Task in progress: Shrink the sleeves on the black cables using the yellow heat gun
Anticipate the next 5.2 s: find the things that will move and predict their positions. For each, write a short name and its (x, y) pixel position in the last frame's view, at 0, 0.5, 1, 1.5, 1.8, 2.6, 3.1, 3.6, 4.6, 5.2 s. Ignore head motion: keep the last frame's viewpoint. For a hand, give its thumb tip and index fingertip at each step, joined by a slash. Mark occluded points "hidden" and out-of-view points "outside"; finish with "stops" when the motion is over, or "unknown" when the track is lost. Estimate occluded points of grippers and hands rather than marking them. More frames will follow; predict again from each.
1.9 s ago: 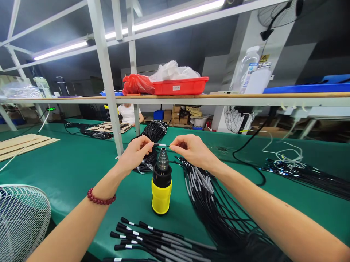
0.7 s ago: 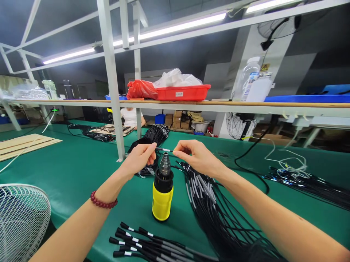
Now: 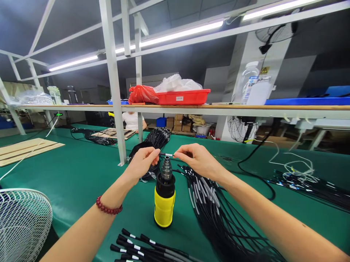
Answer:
black cable with white sleeve: (169, 155) (168, 154) (168, 155) (169, 157) (168, 161) (168, 155) (169, 156) (167, 154) (219, 149) hidden
left hand: (163, 148)/(158, 161) (161, 147)/(157, 160) (159, 145)/(151, 165) (158, 147)/(153, 163) (159, 151)/(151, 167) (160, 147)/(153, 161) (160, 146)/(153, 162) (160, 148)/(154, 155) (150, 195)/(144, 187) unknown
right hand: (174, 152)/(176, 162) (174, 153)/(175, 161) (174, 150)/(179, 165) (175, 154)/(180, 169) (174, 157)/(178, 172) (174, 152)/(177, 164) (178, 154)/(177, 166) (174, 156)/(177, 163) (217, 152)/(210, 157) (186, 220)/(181, 215)

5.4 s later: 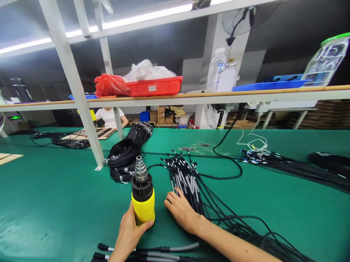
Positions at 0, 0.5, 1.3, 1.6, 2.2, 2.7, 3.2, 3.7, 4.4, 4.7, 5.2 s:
black cable with white sleeve: (135, 250) (135, 250) (135, 256) (130, 243) (111, 244) (127, 173) (134, 158) (138, 153) stops
left hand: (150, 217)/(143, 201) (148, 218)/(142, 198) (125, 260)/(131, 259) (131, 254)/(134, 243) (114, 240)/(110, 252) (124, 173)/(109, 193) (123, 151)/(113, 175) (130, 147)/(123, 163) (131, 147)/(126, 165) (131, 150)/(128, 159) (132, 150)/(128, 159)
right hand: (173, 204)/(168, 206) (182, 196)/(176, 197) (159, 242)/(160, 251) (153, 225)/(154, 237) (129, 224)/(140, 245) (133, 164)/(154, 169) (141, 153)/(152, 155) (144, 150)/(153, 152) (146, 151)/(151, 157) stops

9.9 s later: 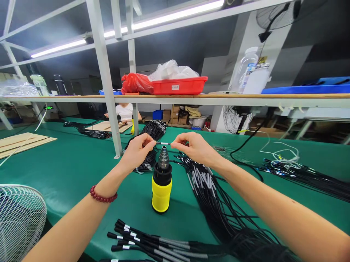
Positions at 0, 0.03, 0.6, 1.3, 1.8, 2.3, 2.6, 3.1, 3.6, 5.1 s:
black cable with white sleeve: (164, 143) (164, 143) (189, 130) hidden hidden hidden hidden hidden hidden hidden
black cable with white sleeve: hidden hidden hidden (131, 229) (130, 198) (159, 167) (164, 152) (164, 145) stops
left hand: (157, 140)/(153, 148) (156, 139)/(153, 149) (144, 144)/(144, 150) (129, 231)/(131, 230) (137, 199)/(133, 207) (150, 169)/(143, 179) (155, 153)/(139, 165) (156, 139)/(150, 153) (157, 141)/(153, 148) (156, 138)/(154, 151)
right hand: (172, 143)/(175, 151) (172, 143)/(175, 152) (190, 136)/(189, 144) (194, 192)/(195, 194) (170, 232)/(154, 199) (171, 160)/(179, 169) (170, 147)/(178, 154) (169, 143)/(178, 149) (171, 142)/(176, 149) (172, 143)/(175, 152)

